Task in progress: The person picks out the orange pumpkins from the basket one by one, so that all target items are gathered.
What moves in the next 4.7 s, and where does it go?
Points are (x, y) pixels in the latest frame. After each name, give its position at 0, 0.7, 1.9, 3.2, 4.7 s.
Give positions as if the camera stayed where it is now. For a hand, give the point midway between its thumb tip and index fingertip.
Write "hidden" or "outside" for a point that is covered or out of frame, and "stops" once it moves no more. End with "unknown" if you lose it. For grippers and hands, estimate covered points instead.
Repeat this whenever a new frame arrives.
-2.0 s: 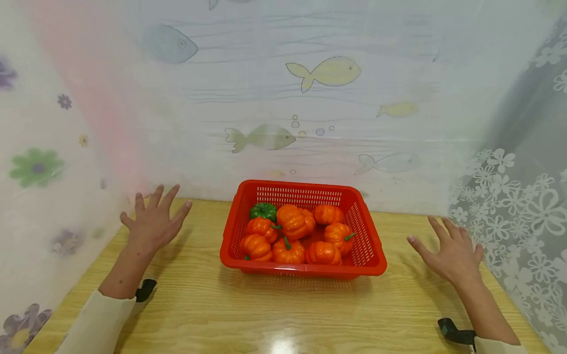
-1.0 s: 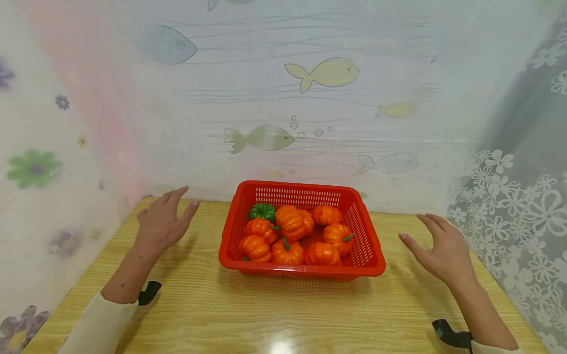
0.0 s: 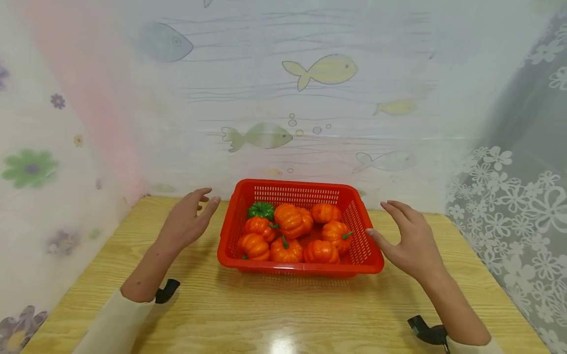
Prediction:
orange toy pumpkin: (289, 220) (289, 220) (289, 220) (292, 222) (331, 209)
left hand: (213, 195) (231, 194) (237, 198) stops
right hand: (372, 219) (342, 213) (285, 214) (287, 223) (329, 208)

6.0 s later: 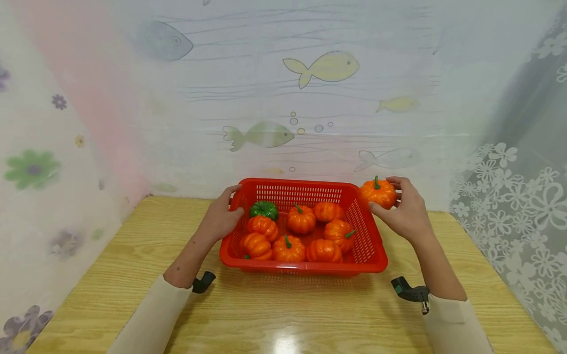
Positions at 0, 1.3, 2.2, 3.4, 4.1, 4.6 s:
orange toy pumpkin: (377, 195) (384, 211) (384, 216) stops
right hand: (375, 191) (384, 208) (383, 213) (387, 206) (380, 196) (365, 199)

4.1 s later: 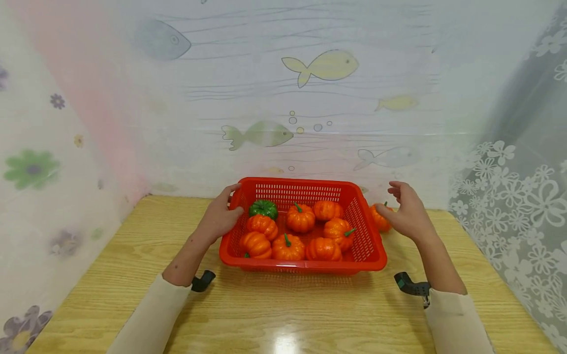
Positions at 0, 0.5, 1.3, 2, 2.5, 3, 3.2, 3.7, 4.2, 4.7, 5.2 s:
orange toy pumpkin: (338, 233) (338, 233) (338, 233) (337, 232) (336, 232) (338, 228) (340, 226) (347, 218) (358, 211) (371, 205) (385, 202)
right hand: (380, 195) (364, 198) (335, 230) (331, 236) (331, 236) (334, 230) (336, 227) (342, 219) (355, 212) (366, 205) (378, 202)

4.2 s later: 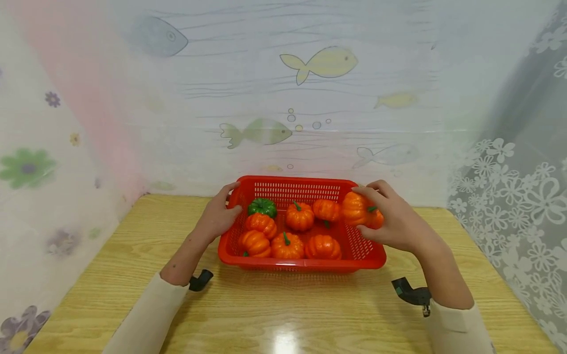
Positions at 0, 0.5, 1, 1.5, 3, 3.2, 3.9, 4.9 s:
orange toy pumpkin: (356, 208) (369, 202) (382, 199) (394, 198) (414, 209) (411, 211) (409, 215) (409, 215)
right hand: (353, 210) (364, 202) (376, 199) (388, 195) (412, 203) (411, 207) (409, 210) (404, 193)

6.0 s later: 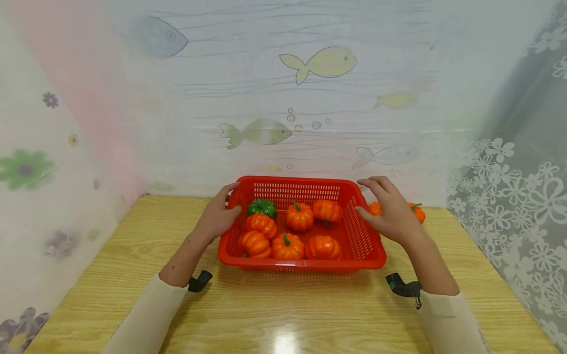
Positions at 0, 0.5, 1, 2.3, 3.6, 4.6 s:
orange toy pumpkin: (327, 211) (327, 211) (327, 211) (334, 219) (356, 205) (397, 190)
right hand: (355, 196) (335, 206) (326, 211) (327, 220) (350, 206) (392, 189)

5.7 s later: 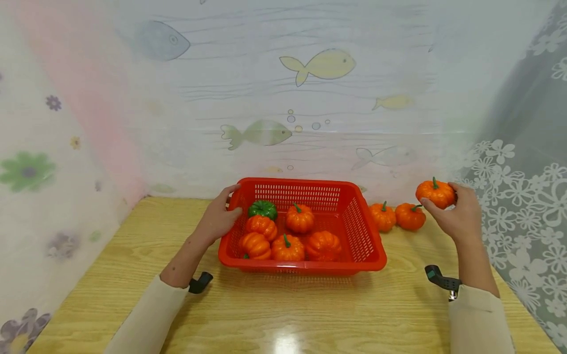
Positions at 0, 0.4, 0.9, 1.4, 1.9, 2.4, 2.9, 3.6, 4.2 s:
orange toy pumpkin: (435, 195) (441, 199) (444, 210) (442, 219) stops
right hand: (434, 192) (441, 196) (445, 207) (443, 217) (445, 216) (446, 198) (427, 182) (374, 185) (324, 195)

